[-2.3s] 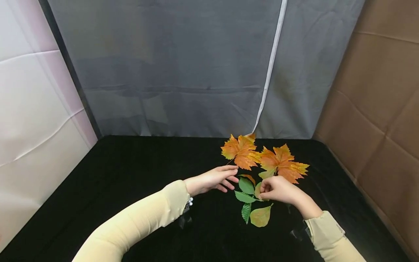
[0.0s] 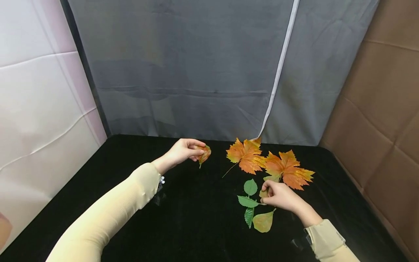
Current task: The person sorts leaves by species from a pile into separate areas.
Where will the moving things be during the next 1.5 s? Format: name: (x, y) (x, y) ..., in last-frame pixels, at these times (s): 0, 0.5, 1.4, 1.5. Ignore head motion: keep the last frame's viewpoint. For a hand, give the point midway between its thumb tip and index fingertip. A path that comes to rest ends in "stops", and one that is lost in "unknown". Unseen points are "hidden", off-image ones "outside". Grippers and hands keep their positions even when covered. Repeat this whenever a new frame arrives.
small orange leaf: (204, 154) (186, 147) (170, 137) (169, 137)
left hand: (196, 149) (178, 142) (163, 132) (161, 132)

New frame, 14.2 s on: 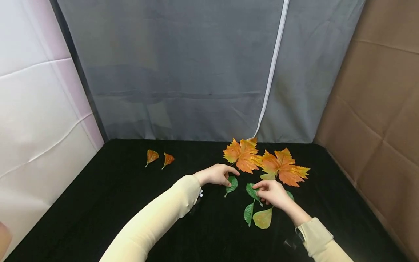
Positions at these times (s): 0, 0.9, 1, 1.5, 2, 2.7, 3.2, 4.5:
round green leaf: (232, 184) (223, 183) (221, 181) (203, 166) (196, 157) (189, 160) (177, 170) (149, 191)
oval green leaf: (253, 191) (251, 190) (251, 190) (251, 190) (251, 190) (251, 190) (251, 190) (248, 180)
left hand: (226, 180) (216, 180) (214, 178) (197, 162) (190, 154) (182, 156) (171, 166) (143, 189)
right hand: (245, 190) (244, 191) (244, 191) (244, 191) (244, 190) (244, 191) (244, 191) (241, 182)

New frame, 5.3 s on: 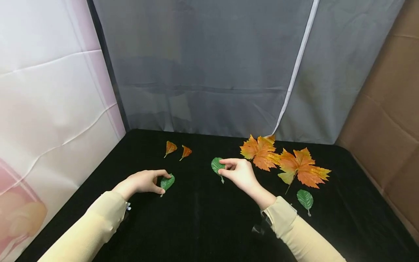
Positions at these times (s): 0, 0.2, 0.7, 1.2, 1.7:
oval green leaf: hidden (204, 169) (183, 182) stops

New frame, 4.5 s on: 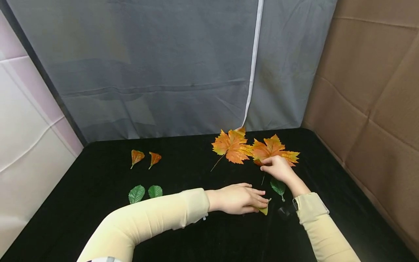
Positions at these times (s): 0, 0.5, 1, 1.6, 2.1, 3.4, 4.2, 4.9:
orange leaf with yellow-green back: (263, 209) (255, 196) (245, 185) (232, 180) (214, 183) (175, 152) (174, 156) (173, 160)
small orange leaf with yellow-green back: (259, 162) (258, 162) (256, 161) (251, 167) (249, 171) stops
left hand: (253, 207) (246, 198) (235, 189) (223, 183) (205, 183) (169, 148) (167, 151) (165, 157)
right hand: (251, 164) (252, 164) (250, 161) (244, 162) (243, 163) stops

